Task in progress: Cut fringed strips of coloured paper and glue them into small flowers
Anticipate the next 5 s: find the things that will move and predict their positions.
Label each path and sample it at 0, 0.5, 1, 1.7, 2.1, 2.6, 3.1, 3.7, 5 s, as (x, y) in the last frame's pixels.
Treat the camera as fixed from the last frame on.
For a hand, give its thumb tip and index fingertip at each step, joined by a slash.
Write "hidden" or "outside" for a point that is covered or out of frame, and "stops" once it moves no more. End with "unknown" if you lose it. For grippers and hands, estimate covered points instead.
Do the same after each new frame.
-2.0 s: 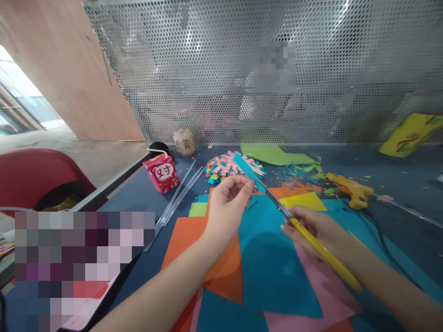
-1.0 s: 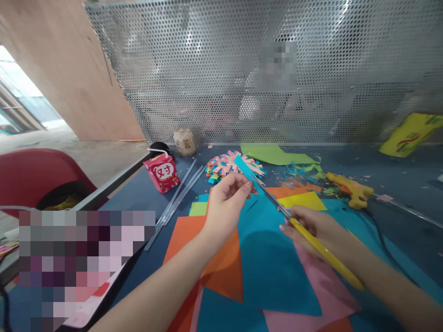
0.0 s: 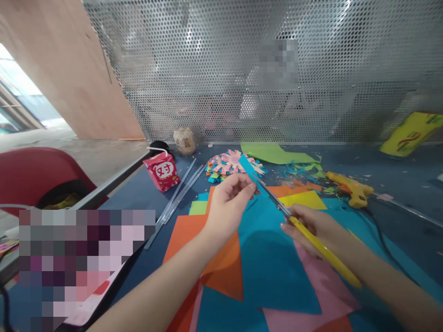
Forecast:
blue paper strip: (251, 172) (252, 173) (254, 175) (253, 178) (254, 178) (255, 178) (261, 183) (260, 183) (262, 188)

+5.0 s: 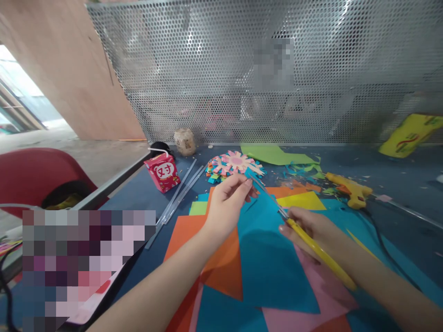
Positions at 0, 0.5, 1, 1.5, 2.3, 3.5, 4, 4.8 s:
yellow-handled scissors: (296, 227) (296, 227) (296, 226) (296, 227) (297, 214) (292, 224) (294, 223) (295, 220)
blue paper strip: (261, 189) (262, 191) (263, 192) (261, 195) (246, 182) (235, 169) (255, 175) (271, 177)
left hand: (253, 181)/(253, 194) (255, 181)/(254, 195) (259, 185)/(259, 200) (257, 187)/(253, 201) (241, 174)/(237, 185) (236, 169)/(224, 176) (250, 175)/(234, 185) (263, 183)/(255, 191)
right hand: (276, 226)/(293, 231) (274, 226)/(292, 231) (275, 226)/(293, 231) (275, 225)/(292, 231) (277, 213)/(290, 222) (274, 222)/(293, 224) (274, 221)/(291, 224) (276, 219)/(291, 224)

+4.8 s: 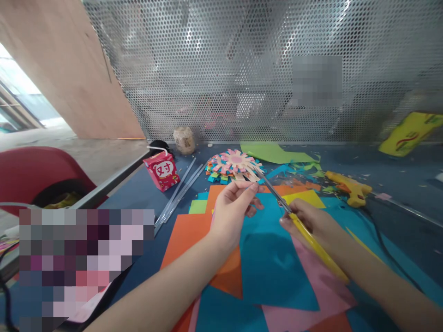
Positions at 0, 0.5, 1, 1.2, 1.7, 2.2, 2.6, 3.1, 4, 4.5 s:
tapered blue paper strip: hidden hidden hidden hidden hidden hidden hidden (251, 161) (269, 171) (270, 172)
left hand: (263, 181)/(255, 189) (261, 181)/(253, 187) (265, 194)/(263, 197) (264, 212)/(273, 209) (243, 208)/(244, 196) (242, 207)/(245, 206) (242, 197)/(246, 201) (243, 170)/(238, 172) (257, 178)/(252, 182) (256, 179)/(253, 182)

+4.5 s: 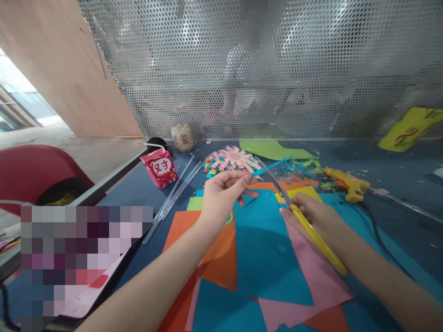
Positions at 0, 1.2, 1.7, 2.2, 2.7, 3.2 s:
yellow-handled scissors: (295, 209) (310, 187) (309, 181) (310, 176) (312, 176) (302, 183)
left hand: (253, 175)/(251, 178) (255, 200)/(256, 190) (277, 196)/(291, 167) (286, 191)/(287, 179) (282, 183)/(287, 168) (262, 188)/(268, 178)
right hand: (275, 208)/(293, 216) (292, 183)/(304, 194) (298, 179)/(300, 180) (301, 176)/(303, 176) (303, 174)/(305, 175) (297, 182)/(300, 183)

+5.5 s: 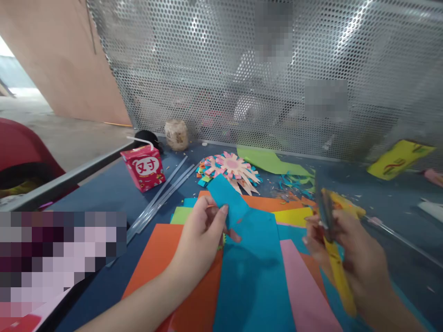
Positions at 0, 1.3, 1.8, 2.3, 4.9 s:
yellow-handled scissors: (332, 247) (298, 259) (298, 260) (301, 261) (292, 259)
blue paper sheet: (251, 256) (246, 255) (247, 259) (247, 260) (252, 269)
left hand: (233, 206)/(221, 216) (230, 208)/(217, 220) (236, 211)/(219, 220) (237, 212)/(222, 220) (237, 211)/(219, 228)
right hand: (296, 236)/(309, 232) (274, 259)/(282, 261) (274, 259)/(283, 263) (275, 261)/(284, 264) (270, 261)/(290, 268)

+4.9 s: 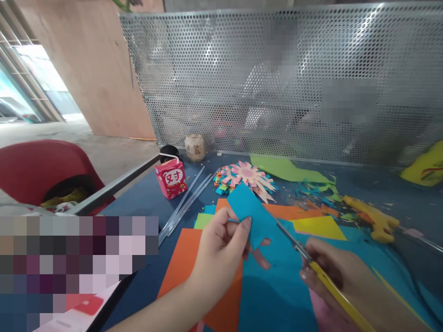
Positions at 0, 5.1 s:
yellow-handled scissors: (314, 266) (335, 256)
blue paper sheet: (274, 269) (282, 293)
left hand: (257, 215)/(242, 230) (271, 244)/(259, 253)
right hand: (292, 266)/(312, 275) (295, 256)/(300, 244)

